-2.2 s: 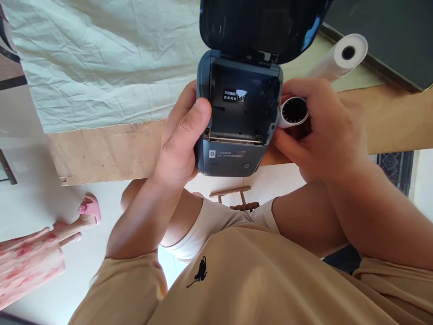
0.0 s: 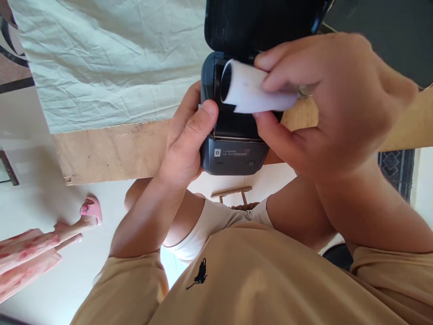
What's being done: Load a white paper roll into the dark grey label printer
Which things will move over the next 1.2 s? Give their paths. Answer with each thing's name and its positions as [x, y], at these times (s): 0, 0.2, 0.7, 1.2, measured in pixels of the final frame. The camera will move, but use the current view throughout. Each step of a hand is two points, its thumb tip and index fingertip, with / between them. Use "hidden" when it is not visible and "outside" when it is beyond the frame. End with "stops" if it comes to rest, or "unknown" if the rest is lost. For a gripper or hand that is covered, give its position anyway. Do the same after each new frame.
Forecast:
dark grey label printer: [240, 122] [240, 118] [241, 103] [247, 113]
white paper roll with wide black core: [255, 103] [249, 100] [242, 121] hidden
left hand: [211, 98]/[232, 94] [209, 111]/[226, 91] [237, 139]/[236, 64] [240, 144]/[228, 63]

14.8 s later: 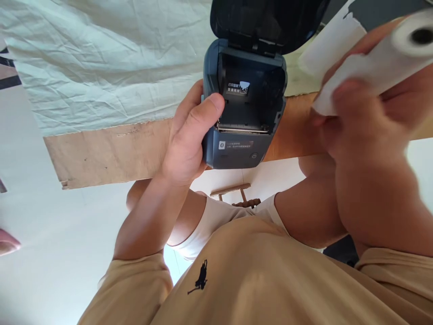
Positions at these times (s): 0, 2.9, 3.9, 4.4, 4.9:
white paper roll with wide black core: [335, 43] [254, 98] hidden hidden hidden
white paper roll with narrow core: [375, 65] hidden [307, 90] stops
left hand: [224, 90]/[234, 100] [241, 112]/[239, 95] [245, 132]/[230, 66] [259, 122]/[238, 83] [261, 119]/[236, 83]
right hand: [342, 81]/[327, 62] [272, 106]/[262, 106] [297, 112]/[294, 65] [271, 131]/[277, 74] [278, 126]/[276, 77]

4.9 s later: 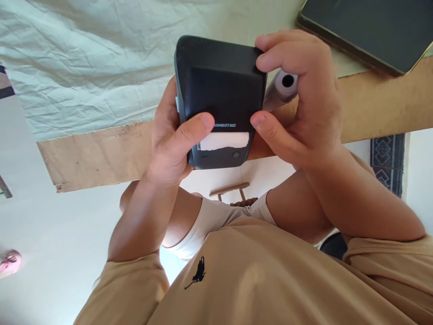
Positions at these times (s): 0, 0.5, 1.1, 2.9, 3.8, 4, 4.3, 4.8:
dark grey label printer: [221, 101] [220, 102] [220, 102] [228, 96] [224, 99] [228, 100] stops
white paper roll with wide black core: hidden hidden hidden hidden hidden [358, 43] [328, 49] [328, 49]
left hand: [228, 117]/[211, 82] [200, 59]/[204, 46] [161, 62]/[215, 82] [209, 96]/[223, 79] [209, 92]/[221, 95] [209, 92]/[226, 86] [210, 94]/[221, 103] [205, 91]/[222, 99]

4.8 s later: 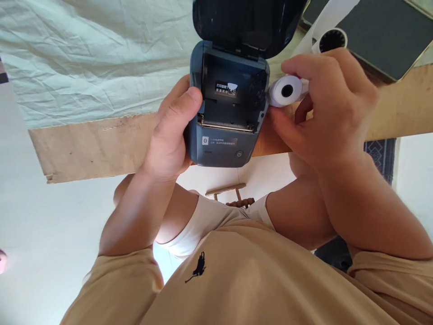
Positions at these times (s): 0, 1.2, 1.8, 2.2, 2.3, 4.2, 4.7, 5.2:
dark grey label printer: [229, 94] [229, 95] [228, 96] [229, 97] [228, 97] [223, 98] [230, 93] [234, 102]
white paper roll with narrow core: [286, 92] [283, 115] [283, 106] [283, 101] [283, 103] [228, 99] [234, 113] hidden
left hand: [206, 84]/[223, 93] [217, 85]/[219, 93] [214, 84]/[218, 98] [207, 80]/[218, 96] [221, 92]/[221, 101] [208, 95]/[217, 92] [224, 133]/[208, 45] [231, 132]/[207, 43]
right hand: [276, 109]/[275, 76] [261, 133]/[273, 110] [268, 125]/[269, 99] [265, 131]/[273, 85] [268, 124]/[269, 97] [245, 113]/[246, 110] unknown

